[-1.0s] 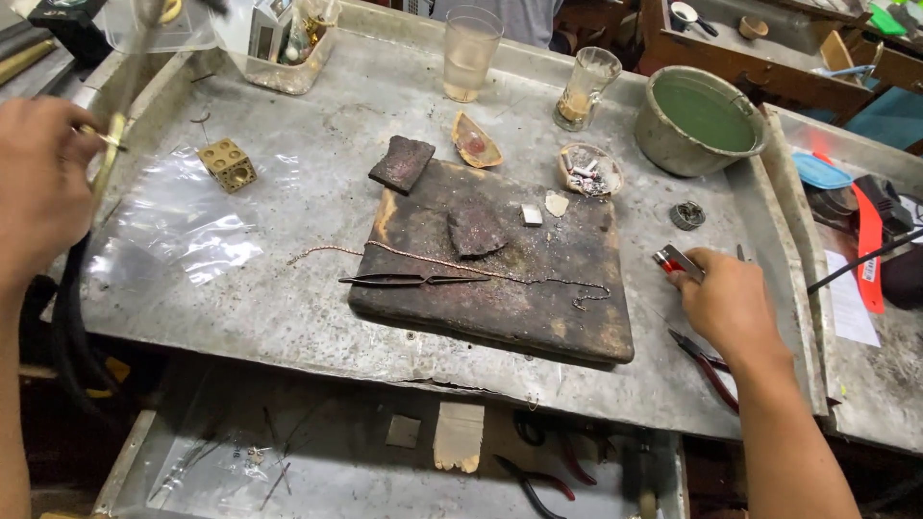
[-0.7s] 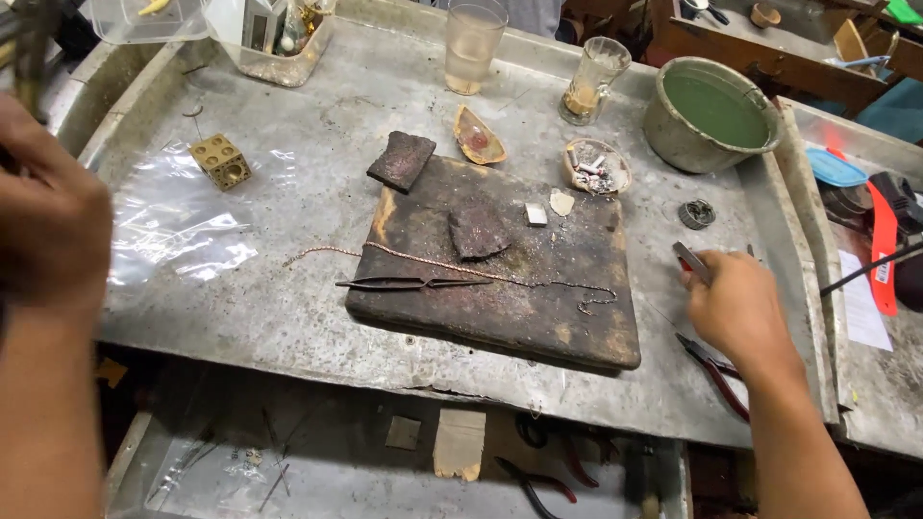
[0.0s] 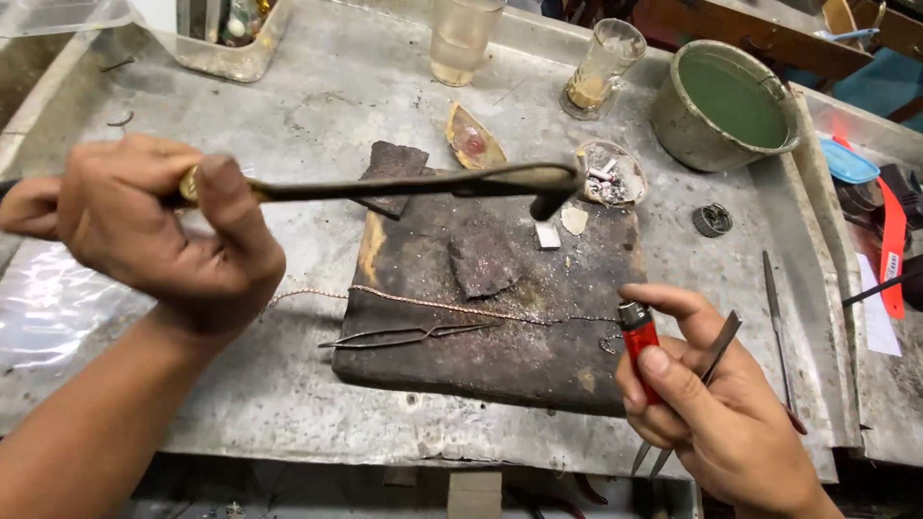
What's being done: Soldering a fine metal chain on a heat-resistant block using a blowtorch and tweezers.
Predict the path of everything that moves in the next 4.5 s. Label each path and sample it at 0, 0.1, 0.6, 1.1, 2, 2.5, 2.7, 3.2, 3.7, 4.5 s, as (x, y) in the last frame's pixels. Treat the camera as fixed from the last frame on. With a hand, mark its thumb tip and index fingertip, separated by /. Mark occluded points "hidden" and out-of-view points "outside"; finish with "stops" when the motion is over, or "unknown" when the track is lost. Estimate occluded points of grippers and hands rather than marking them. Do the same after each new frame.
brass blowtorch with long neck: (339, 189) (335, 200) (315, 186) (312, 161) (337, 198) stops
red lighter: (642, 346) (625, 342) (646, 250) (682, 289) stops
flat steel tweezers: (692, 389) (673, 381) (686, 291) (697, 222) (593, 206) stops
left hand: (204, 159)/(204, 191) (206, 166)/(206, 200) (186, 153)/(189, 192) (134, 139)/(148, 155) (173, 170)/(183, 177) (182, 177)/(187, 179) (176, 175)/(183, 181) (171, 174)/(183, 181) (174, 175)/(185, 177) (179, 173)/(189, 176)
right hand: (649, 354)/(623, 292) (632, 342)/(608, 296) (638, 274)/(651, 232) (773, 178)/(719, 214) (603, 198)/(604, 196) stops

